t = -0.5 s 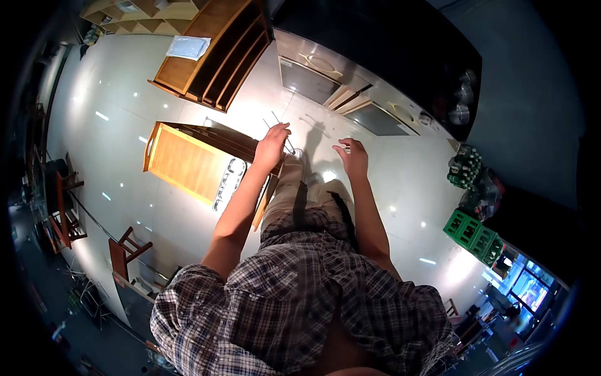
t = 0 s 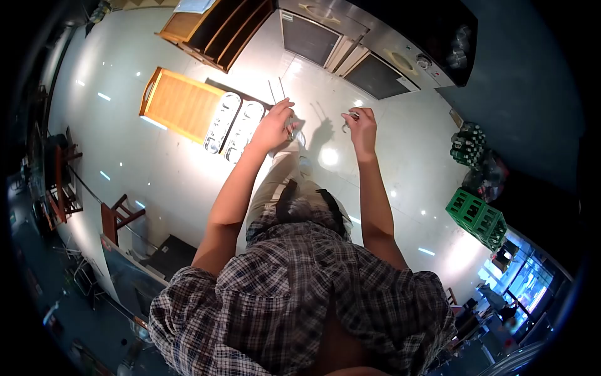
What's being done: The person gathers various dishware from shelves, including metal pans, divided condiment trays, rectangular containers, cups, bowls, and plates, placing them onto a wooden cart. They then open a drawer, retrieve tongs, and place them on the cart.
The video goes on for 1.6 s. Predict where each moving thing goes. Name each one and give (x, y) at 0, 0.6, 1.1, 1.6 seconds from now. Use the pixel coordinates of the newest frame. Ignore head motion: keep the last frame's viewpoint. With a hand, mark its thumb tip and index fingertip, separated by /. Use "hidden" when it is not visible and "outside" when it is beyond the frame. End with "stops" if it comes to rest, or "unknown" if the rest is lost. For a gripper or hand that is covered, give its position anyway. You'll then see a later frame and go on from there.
straight metal tongs: (281, 105) (191, 147) (147, 152) (144, 104)
curved metal tongs: (350, 118) (237, 149) (167, 150) (171, 102)
left hand: (294, 125)/(291, 117) (198, 161)/(193, 152) (156, 182)/(150, 161) (144, 129)/(144, 114)
right hand: (342, 115)/(350, 112) (230, 149)/(238, 144) (172, 152)/(179, 149) (184, 109)/(182, 112)

